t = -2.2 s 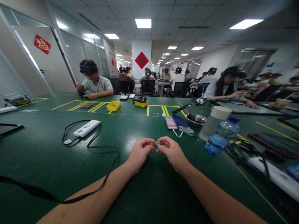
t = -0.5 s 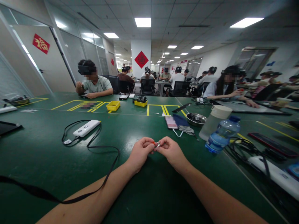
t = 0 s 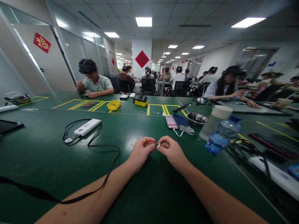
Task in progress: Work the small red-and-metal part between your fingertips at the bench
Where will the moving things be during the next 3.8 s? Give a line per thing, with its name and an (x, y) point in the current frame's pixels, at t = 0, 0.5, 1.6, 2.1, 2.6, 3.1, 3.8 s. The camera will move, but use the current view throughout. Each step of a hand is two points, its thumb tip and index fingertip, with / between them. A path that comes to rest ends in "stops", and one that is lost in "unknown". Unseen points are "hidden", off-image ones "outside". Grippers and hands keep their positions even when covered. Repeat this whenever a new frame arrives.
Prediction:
right hand: (158, 147)/(160, 143) (158, 147)/(159, 143) (158, 149)/(158, 146) (159, 148)/(159, 145) (158, 148)/(157, 145) (160, 142)/(156, 146) (163, 142)/(159, 143)

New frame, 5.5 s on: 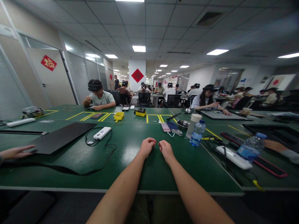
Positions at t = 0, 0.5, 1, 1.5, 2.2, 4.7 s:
white power bank: (102, 133) (102, 133) (102, 133) (102, 133) (102, 133) (99, 139)
left hand: (155, 144)/(156, 142) (155, 145)/(155, 142) (154, 148)/(155, 145) (153, 146)/(154, 144) (154, 146)/(155, 144) (105, 144)/(103, 139)
right hand: (160, 142)/(159, 146) (161, 143)/(159, 146) (160, 141)/(158, 144) (158, 142)/(157, 144) (157, 142)/(157, 143) (153, 146)/(155, 144)

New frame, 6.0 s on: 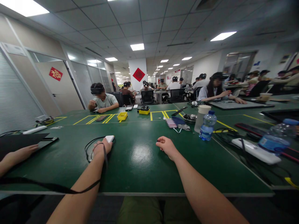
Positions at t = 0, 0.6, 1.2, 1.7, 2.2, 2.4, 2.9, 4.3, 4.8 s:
left hand: (112, 142)/(106, 141) (131, 140)/(130, 136) (158, 143)/(157, 143) (100, 150)/(100, 150) (149, 134)/(150, 136) (155, 131)/(156, 133) (151, 142)/(154, 141) (155, 146)/(156, 143) (155, 147)/(157, 144)

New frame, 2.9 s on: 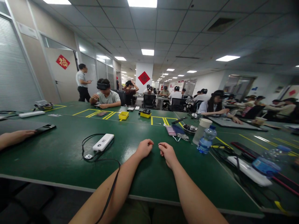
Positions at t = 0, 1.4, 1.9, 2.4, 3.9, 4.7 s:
left hand: (151, 146)/(154, 145) (155, 150)/(156, 147) (154, 152)/(157, 148) (155, 150)/(156, 148) (156, 147)/(157, 147) (155, 147)/(156, 149)

